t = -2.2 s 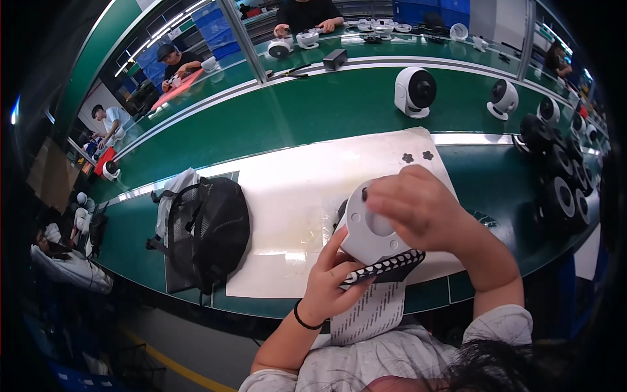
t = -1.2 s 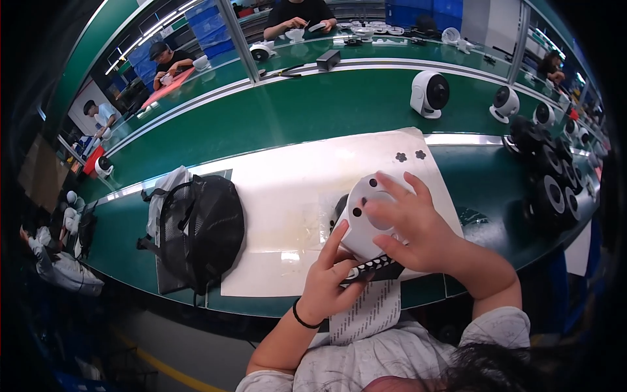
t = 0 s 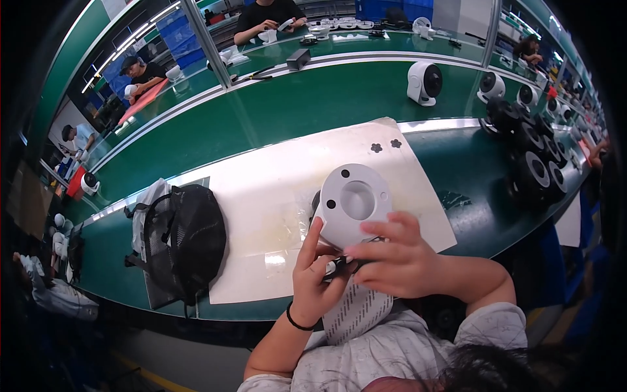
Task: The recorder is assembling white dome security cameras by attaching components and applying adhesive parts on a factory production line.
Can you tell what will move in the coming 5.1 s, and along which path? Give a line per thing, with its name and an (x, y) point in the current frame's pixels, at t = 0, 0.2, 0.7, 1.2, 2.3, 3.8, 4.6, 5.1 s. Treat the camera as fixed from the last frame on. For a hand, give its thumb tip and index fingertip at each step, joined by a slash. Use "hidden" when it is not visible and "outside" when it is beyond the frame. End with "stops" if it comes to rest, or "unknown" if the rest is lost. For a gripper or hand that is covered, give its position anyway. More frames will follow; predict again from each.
white dome camera: (352, 205) (354, 204) (353, 193) (340, 116) (363, 77) stops
sheet of black adhesive pads: (353, 299) (361, 278) (364, 278) (329, 284) (331, 250) (330, 253) (326, 262) (326, 263)
left hand: (349, 264)/(342, 259) (349, 264)/(341, 262) (352, 267)/(345, 261) (310, 280)/(302, 267) (311, 334)/(318, 310) (256, 370)/(276, 353) (227, 360)/(238, 358) (226, 369)/(241, 360)
right hand: (369, 266)/(369, 263) (392, 203)/(391, 196) (395, 203)/(393, 182) (360, 112)/(362, 113) (343, 222)/(330, 209) (343, 230)/(329, 211) (341, 233)/(326, 214) (341, 234)/(326, 215)

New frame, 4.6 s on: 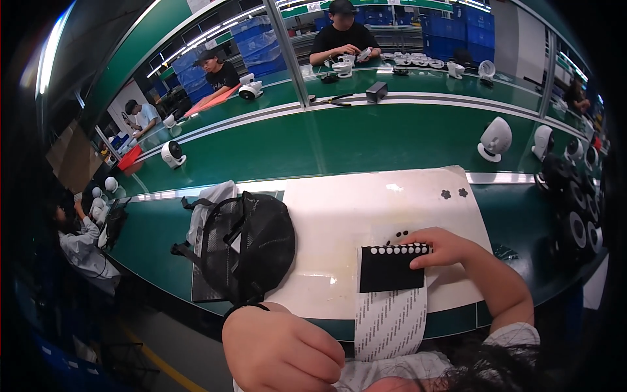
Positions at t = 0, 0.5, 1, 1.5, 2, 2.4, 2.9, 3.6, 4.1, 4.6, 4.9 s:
left hand: (289, 377)/(301, 376) (296, 387)/(314, 380) (309, 384)/(328, 377) (306, 385)/(321, 377) outside/(322, 388) (311, 382)/(330, 373) (318, 373)/(323, 366) outside outside outside/(310, 384) outside/(307, 364)

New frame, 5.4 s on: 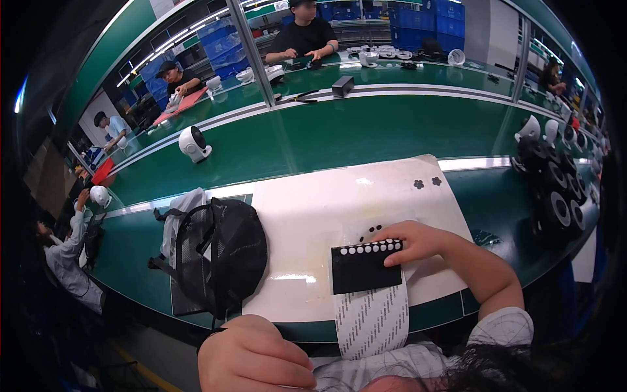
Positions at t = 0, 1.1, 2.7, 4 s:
left hand: outside/(276, 367) (262, 369)/(275, 361) outside outside

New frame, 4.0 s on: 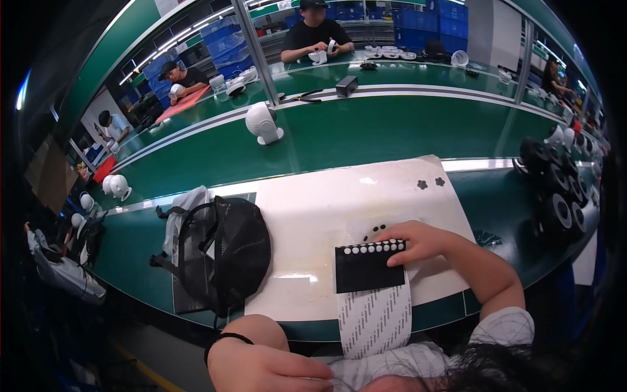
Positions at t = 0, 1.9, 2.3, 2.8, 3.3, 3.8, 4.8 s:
sheet of black adhesive pads: (373, 294) (370, 289) (371, 287) (360, 280) (358, 288) (390, 328) (374, 321)
white dome camera: (263, 122) (263, 122) (263, 122) (318, 110) (332, 124) (388, 235) (399, 240)
left hand: outside (348, 272)/(345, 237) (350, 257)/(348, 259) (343, 260)/(341, 265) (341, 262)/(332, 267) (370, 312)/(361, 311) (353, 312)/(339, 313)
right hand: (390, 265)/(374, 244) (384, 257)/(377, 234) (375, 202)/(369, 188) (327, 130)/(352, 112) (351, 131)/(360, 119) (388, 234)/(376, 198) (396, 323)/(410, 305)

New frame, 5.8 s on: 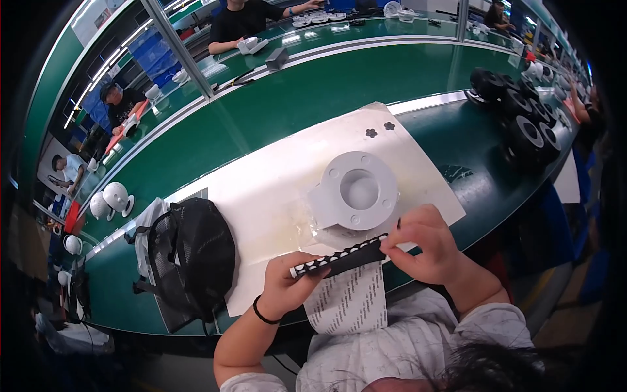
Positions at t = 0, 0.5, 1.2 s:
right hand: (392, 247)/(398, 218) (382, 265)/(385, 258) (392, 271)/(395, 270)

